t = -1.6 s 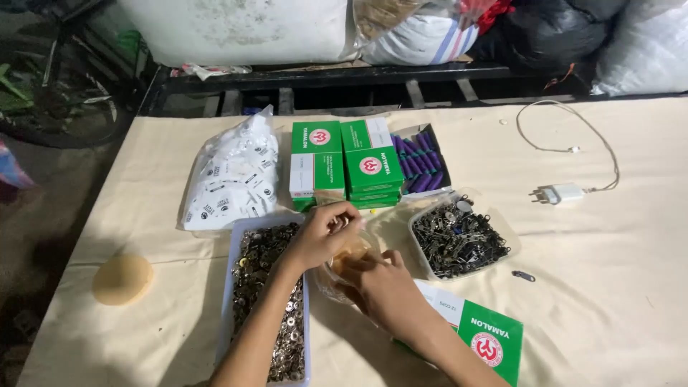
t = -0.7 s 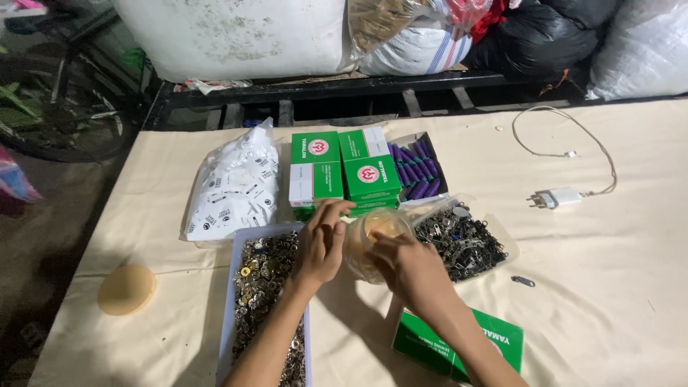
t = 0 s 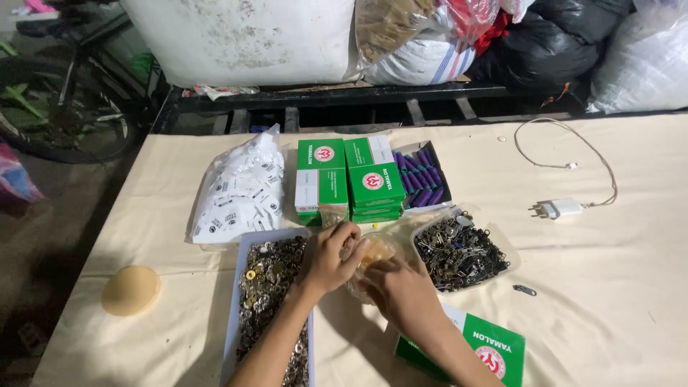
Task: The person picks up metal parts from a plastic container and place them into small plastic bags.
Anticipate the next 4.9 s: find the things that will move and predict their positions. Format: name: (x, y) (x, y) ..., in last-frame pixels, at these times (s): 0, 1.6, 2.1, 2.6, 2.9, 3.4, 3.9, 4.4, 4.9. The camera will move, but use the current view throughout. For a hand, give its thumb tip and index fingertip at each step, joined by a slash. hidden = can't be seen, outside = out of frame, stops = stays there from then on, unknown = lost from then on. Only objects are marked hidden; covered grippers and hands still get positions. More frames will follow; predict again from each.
clear round plastic jar of small bags: (371, 269) hidden hidden (394, 381) (395, 378) (404, 376) stops
small yellowish plastic bag: hidden hidden hidden hidden hidden (400, 280) (395, 247) (393, 244) (386, 233)
left hand: (369, 242)/(360, 246) (374, 253)/(368, 258) (376, 255)/(370, 260) (379, 254)/(375, 252) (379, 254)/(376, 251) (370, 245)/(387, 256) (391, 251)/(376, 260) (390, 263)/(386, 231) (366, 231)/(374, 236)

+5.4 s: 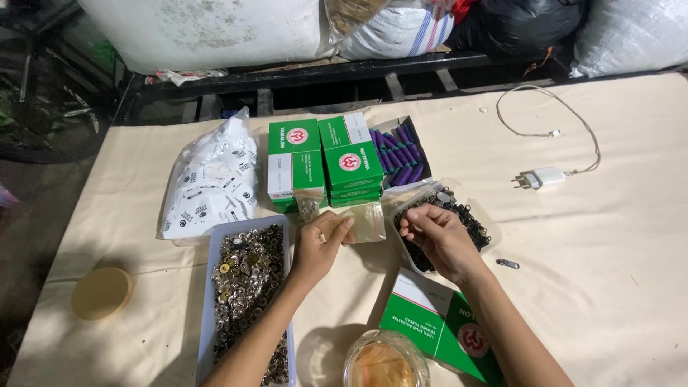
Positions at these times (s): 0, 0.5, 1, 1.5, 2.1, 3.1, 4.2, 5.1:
small yellowish plastic bag: (363, 223) (364, 219) (368, 220) (361, 252) (371, 262) (364, 271) (364, 251) (363, 243)
left hand: (357, 220)/(354, 235) (352, 217)/(353, 234) (355, 221)/(357, 239) (334, 219)/(358, 230) (374, 248)/(379, 229) (369, 231)/(369, 239) (379, 260)/(377, 232) (375, 253)/(374, 226)
right hand: (410, 214)/(404, 218) (402, 222)/(393, 213) (405, 220)/(402, 217) (386, 240)/(381, 237) (380, 244)/(373, 241) (384, 247)/(377, 242) (380, 243)/(369, 240) (411, 228)/(423, 212)

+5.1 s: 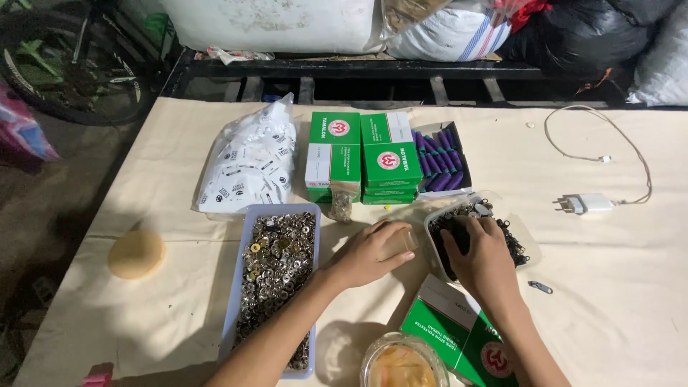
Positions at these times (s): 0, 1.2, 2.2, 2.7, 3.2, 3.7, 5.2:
small yellowish plastic bag: (397, 243) (399, 247) (397, 244) (397, 240) (399, 241) (400, 246) (378, 219)
small metal part: hidden hidden hidden (460, 220) (457, 217) (426, 232) hidden
left hand: (409, 254)/(410, 227) (413, 261)/(414, 232) (410, 259)/(408, 230) (410, 254)/(409, 226) (413, 255)/(411, 223) (411, 263)/(409, 229) (381, 213)/(387, 217)
right hand: (446, 234)/(460, 220) (454, 224)/(459, 220) (454, 227)/(454, 218) (458, 227)/(460, 220) (456, 222)/(460, 212) (434, 236)/(438, 226) (447, 232)/(447, 220)

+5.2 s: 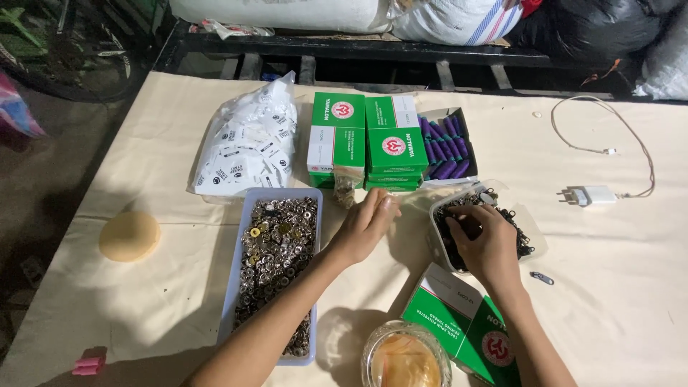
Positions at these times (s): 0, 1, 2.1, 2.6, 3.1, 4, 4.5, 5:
small yellowish plastic bag: (382, 206) (395, 216) (398, 222) (403, 225) (407, 232) (403, 232) (411, 234) (409, 230)
small metal part: hidden hidden (469, 212) (476, 205) (429, 227) (419, 227) (428, 223) hidden
left hand: (386, 200)/(391, 204) (403, 215)/(405, 211) (409, 222)/(413, 210) (412, 233)/(416, 212) (420, 251)/(422, 212) (416, 246)/(409, 220) (412, 241)/(411, 225) (413, 233)/(412, 220)
right hand: (453, 221)/(453, 209) (457, 219)/(455, 205) (472, 214)/(471, 208) (484, 204)/(481, 197) (434, 230)/(437, 220) (429, 237)/(423, 230) (438, 225)/(433, 219) (434, 225)/(427, 222)

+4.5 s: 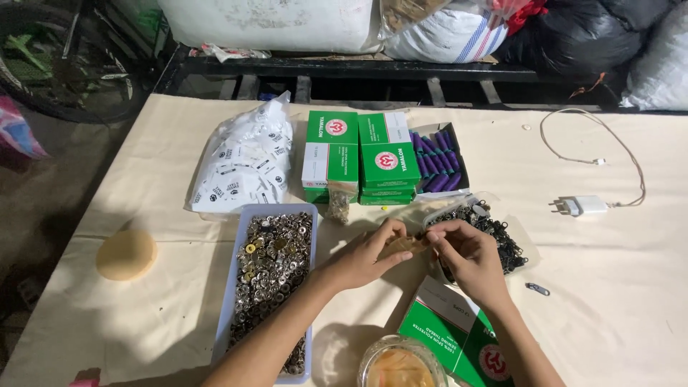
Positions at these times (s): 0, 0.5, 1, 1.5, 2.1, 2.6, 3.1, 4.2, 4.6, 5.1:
small yellowish plastic bag: (404, 247) (402, 244) (408, 241) (406, 235) (407, 233) (399, 218) (390, 219) (391, 235) (394, 246) (397, 243)
small metal part: hidden hidden hidden hidden hidden hidden hidden (452, 219) (414, 244) hidden
left hand: (405, 254)/(404, 238) (406, 246)/(405, 233) (413, 267)/(403, 236) (407, 256)/(401, 224) (402, 252)/(396, 240) (394, 235)/(383, 235) (394, 233)/(385, 230) (409, 253)/(396, 220) (406, 265)/(400, 238) (413, 259)/(402, 236)
right hand: (430, 237)/(425, 232) (426, 238)/(419, 235) (434, 233)/(430, 224) (426, 235)/(425, 228) (438, 226)/(435, 224) (441, 244)/(444, 222) (447, 233)/(445, 223) (455, 224)/(457, 208) (419, 245)/(415, 238) (432, 236)/(428, 232)

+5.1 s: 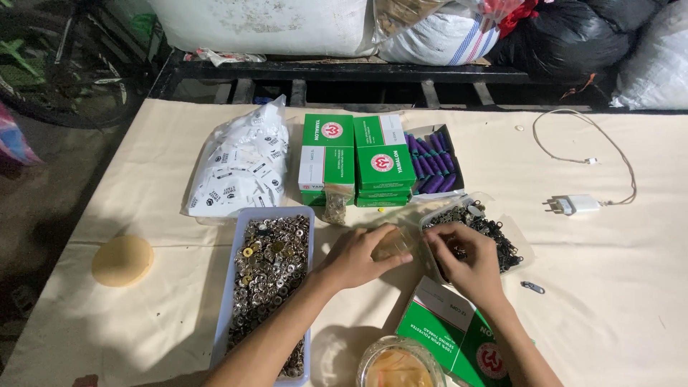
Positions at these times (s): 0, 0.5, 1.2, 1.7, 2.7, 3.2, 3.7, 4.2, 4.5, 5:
small yellowish plastic bag: (393, 244) (386, 238) (380, 233) (383, 227) (379, 231) (391, 242) (396, 247) (399, 229) (392, 226) (376, 220)
small metal part: hidden hidden hidden hidden (450, 219) (417, 241) hidden hidden hidden hidden
left hand: (409, 259)/(398, 237) (407, 255)/(391, 223) (389, 248)/(389, 234) (383, 221)/(396, 223) (372, 212)/(391, 219) (407, 248)/(406, 231) (392, 232)/(402, 235) (393, 245)/(384, 229) (395, 246)/(380, 210) (378, 233)/(372, 223)
right hand: (427, 236)/(424, 233) (441, 234)/(451, 222) (453, 231)/(448, 217) (453, 229)/(452, 217) (456, 227)/(453, 219) (422, 248)/(423, 235) (415, 255)/(410, 238) (468, 216)/(467, 208) (463, 229)/(460, 218) (457, 233)/(450, 216)

